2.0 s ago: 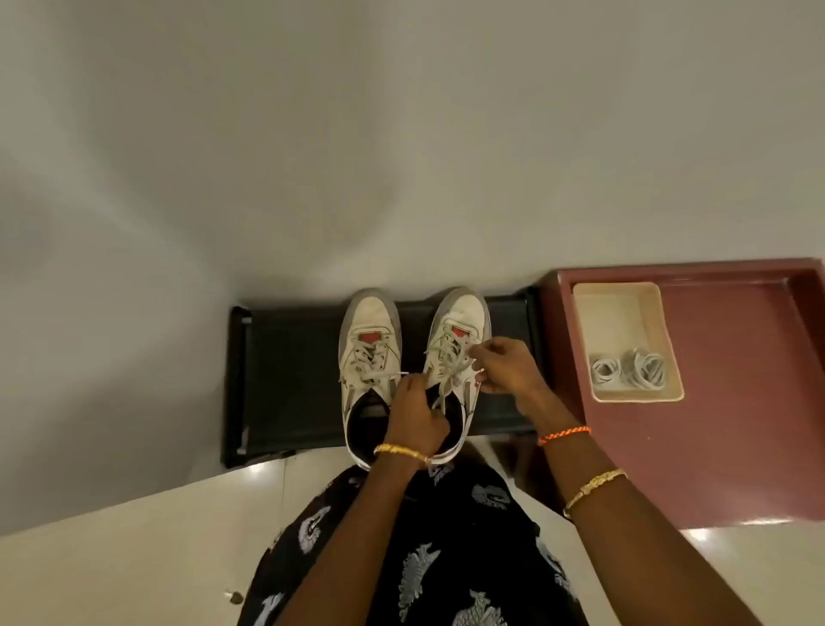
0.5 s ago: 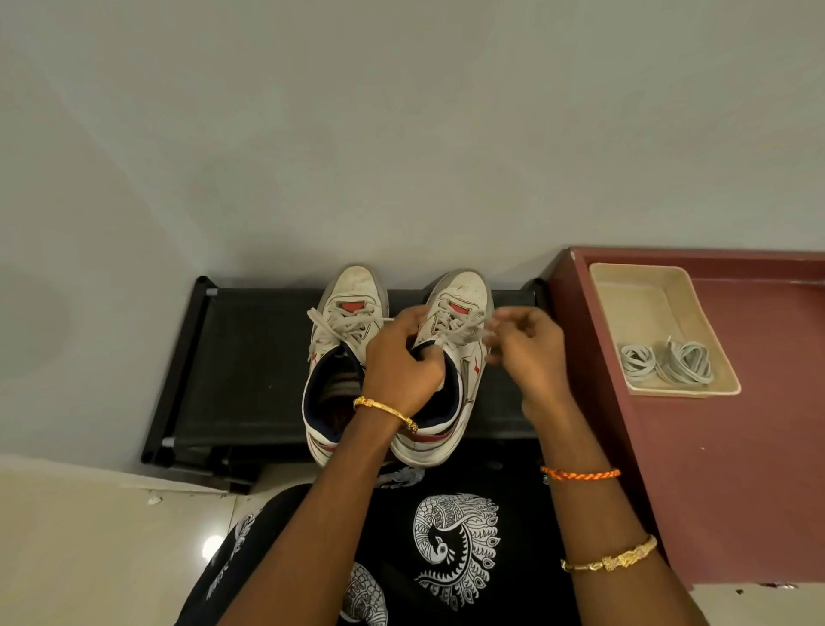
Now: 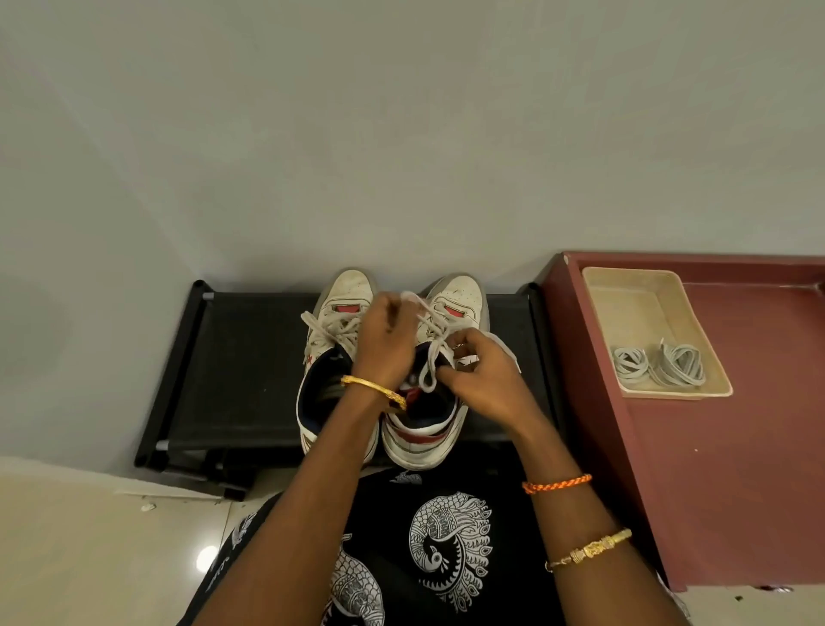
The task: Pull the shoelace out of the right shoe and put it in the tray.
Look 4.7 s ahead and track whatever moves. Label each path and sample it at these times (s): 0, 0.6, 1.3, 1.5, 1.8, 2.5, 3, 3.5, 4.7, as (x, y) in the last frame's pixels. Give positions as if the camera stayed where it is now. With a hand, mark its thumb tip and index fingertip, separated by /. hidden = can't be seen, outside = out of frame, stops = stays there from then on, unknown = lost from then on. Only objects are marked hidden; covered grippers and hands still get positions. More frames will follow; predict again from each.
white shoelace: (436, 336) (434, 341) (476, 323) (505, 305) (486, 330) (465, 332) (461, 328) (452, 316) (453, 341)
white sneaker with navy lining: (436, 370) (435, 372) (447, 371) (447, 371) (445, 375) (437, 375) (456, 376) stops
left hand: (414, 295)/(419, 305) (372, 294)/(310, 242) (416, 346)/(417, 350) (416, 345)/(418, 348) (425, 342)/(419, 343) (427, 328)/(423, 315) (462, 346)/(464, 341) (318, 247)/(321, 258) (463, 352)/(462, 335)
right hand: (436, 369)/(441, 344) (443, 358)/(440, 347) (534, 252)/(531, 254) (626, 215)/(624, 217) (455, 348)/(467, 337) (455, 357)/(452, 331) (476, 336)/(475, 339) (568, 311)/(574, 313) (477, 360)/(477, 365)

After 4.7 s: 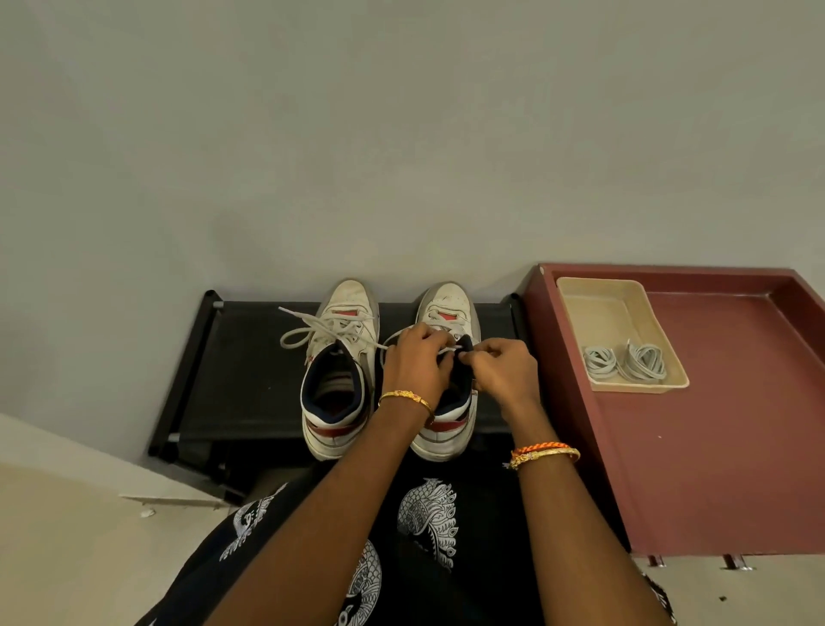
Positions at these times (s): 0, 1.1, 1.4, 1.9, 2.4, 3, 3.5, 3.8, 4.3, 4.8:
white shoelace: (441, 338) (443, 325) (437, 325) (434, 325) (439, 327) (440, 334) (417, 324) (415, 331) (431, 328) (444, 334)
left hand: (449, 347)/(448, 334) (452, 351)/(448, 348) (412, 309)/(412, 312) (451, 350)/(452, 330) (422, 319)/(422, 320) (437, 347)/(440, 321) (373, 305)/(369, 301) (356, 315)/(316, 288) (428, 344)/(423, 351) (423, 345)/(417, 353)
right hand: (461, 355)/(462, 359) (463, 361)/(459, 358) (460, 361)/(459, 356) (460, 359)/(458, 357) (458, 359)/(457, 355) (457, 361)/(457, 357) (457, 358)/(459, 357) (456, 353)/(456, 338) (437, 340)/(442, 338) (491, 335)/(488, 332)

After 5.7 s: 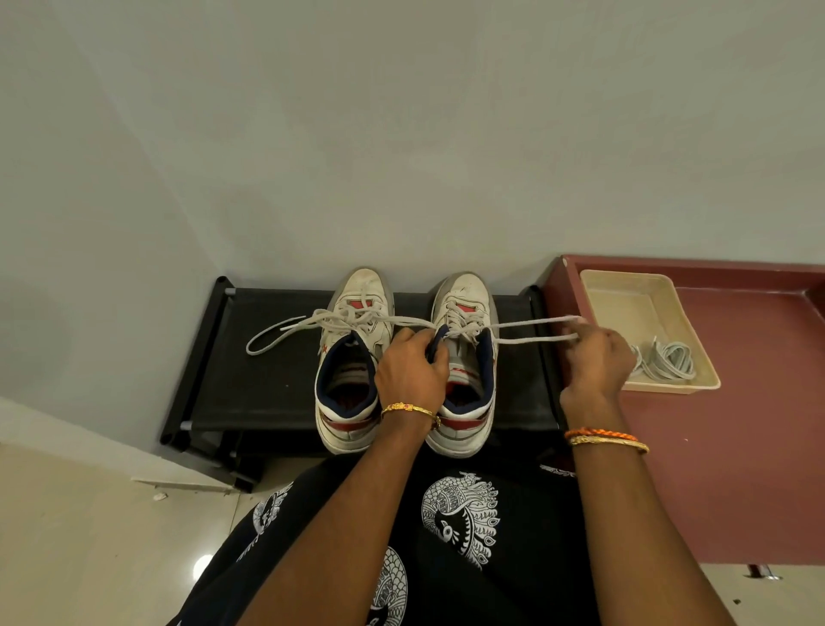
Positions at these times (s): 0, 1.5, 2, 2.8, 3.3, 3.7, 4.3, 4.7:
white shoelace: (474, 329) (446, 327) (464, 333) (462, 320) (473, 324) (456, 320) (468, 319) (443, 316)
left hand: (440, 337)/(432, 340) (438, 336)/(432, 338) (435, 336)/(429, 341) (455, 337)/(460, 320) (471, 331)/(464, 321) (422, 310)/(426, 304) (471, 332)/(466, 327) (388, 280)/(385, 281)
right hand: (575, 321)/(573, 323) (456, 327)/(456, 325) (504, 348)/(494, 356) (469, 347)/(472, 314) (487, 334)/(485, 351) (495, 341)/(492, 350) (489, 342)/(485, 344) (487, 343)/(486, 347)

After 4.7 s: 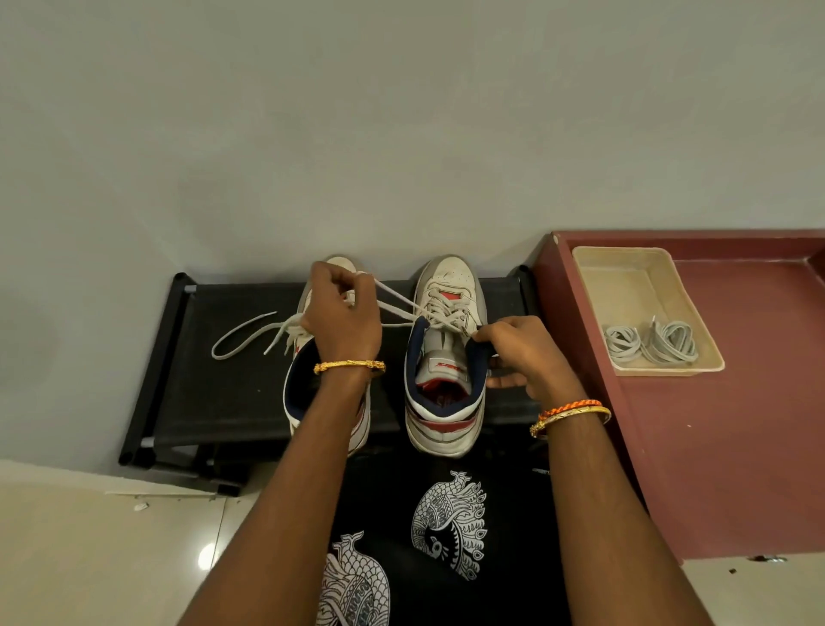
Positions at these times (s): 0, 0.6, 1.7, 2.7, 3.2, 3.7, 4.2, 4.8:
white shoelace: (423, 310) (456, 316) (452, 314) (433, 313) stops
left hand: (358, 272)/(354, 273) (457, 323)/(453, 304) (459, 324)/(454, 309) (437, 326)/(413, 281) (423, 330)/(409, 343) (419, 332)/(411, 333) stops
right hand: (474, 335)/(472, 339) (475, 335)/(473, 340) (470, 337)/(474, 344) (446, 326)/(447, 308) (462, 304)/(467, 311) (454, 305)/(443, 307) (490, 298)/(487, 298) (447, 316)/(447, 310)

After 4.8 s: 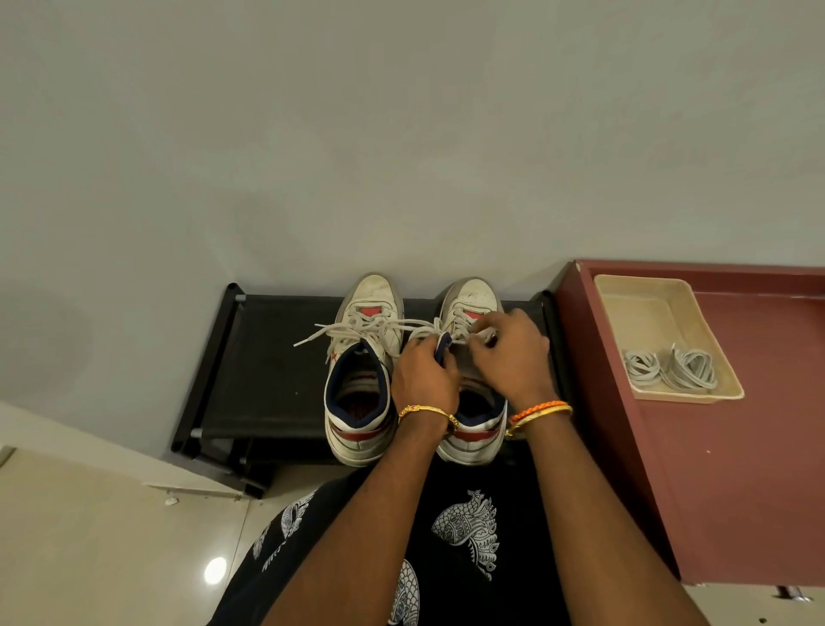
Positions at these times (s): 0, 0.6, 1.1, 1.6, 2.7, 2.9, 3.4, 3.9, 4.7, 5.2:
white shoelace: (464, 329) (488, 330) (453, 325) (476, 331) (467, 328) (466, 329) (479, 325) (452, 320) (477, 324) (470, 321)
left hand: (448, 344)/(442, 348) (448, 348)/(445, 355) (443, 348)/(447, 359) (447, 344)/(443, 341) (439, 315)/(440, 321) (428, 318)/(438, 311) (486, 338)/(486, 333) (388, 282)/(393, 273) (460, 309)/(465, 310) (454, 305)/(453, 295)
right hand: (475, 331)/(476, 326) (562, 320)/(550, 313) (460, 333)/(468, 327) (543, 318)/(540, 314) (498, 337)/(500, 339) (495, 336)/(498, 341) (497, 343)/(498, 342) (490, 344)/(496, 345) (492, 343)/(497, 347) (492, 356)/(496, 351)

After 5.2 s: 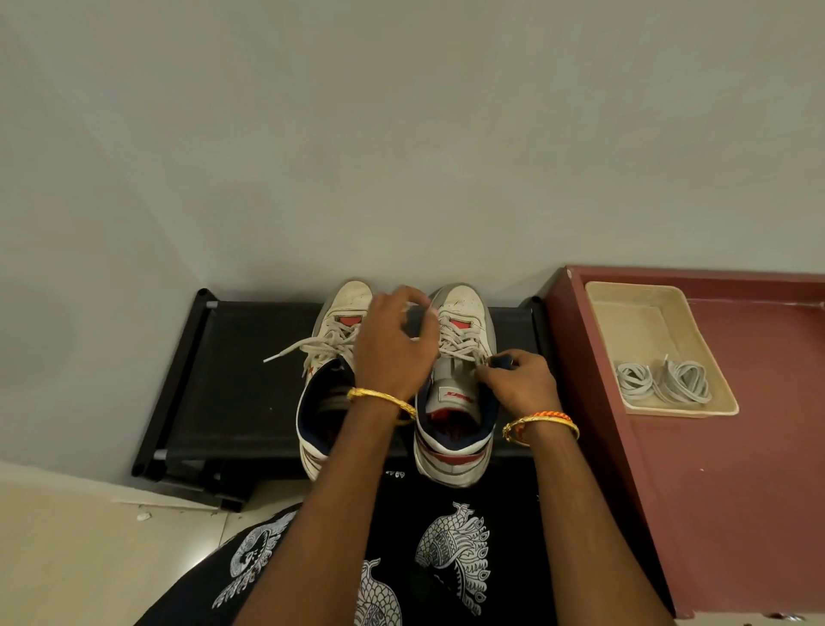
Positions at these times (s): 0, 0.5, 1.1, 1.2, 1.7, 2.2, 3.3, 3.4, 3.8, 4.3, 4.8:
white shoelace: (454, 337) (466, 342) (441, 341) (441, 339) (440, 339) (458, 342) (459, 347) (452, 345) (441, 341) (466, 348) (434, 340)
left hand: (437, 319)/(436, 308) (449, 343)/(453, 342) (405, 328)/(356, 282) (436, 356)/(411, 328) (428, 366)/(424, 369) (423, 370)/(423, 364) (419, 368)/(422, 365) (419, 369)/(423, 365) (420, 371)/(426, 357) (420, 369)/(422, 360) (420, 376)/(425, 365)
right hand: (477, 371)/(482, 365) (482, 380)/(486, 374) (461, 351)/(461, 332) (455, 352)/(454, 335) (460, 342)/(463, 339) (501, 323)/(488, 319) (528, 315)/(523, 327) (468, 341)/(471, 340) (453, 348)/(453, 346) (544, 320)/(540, 321) (440, 357)/(443, 357)

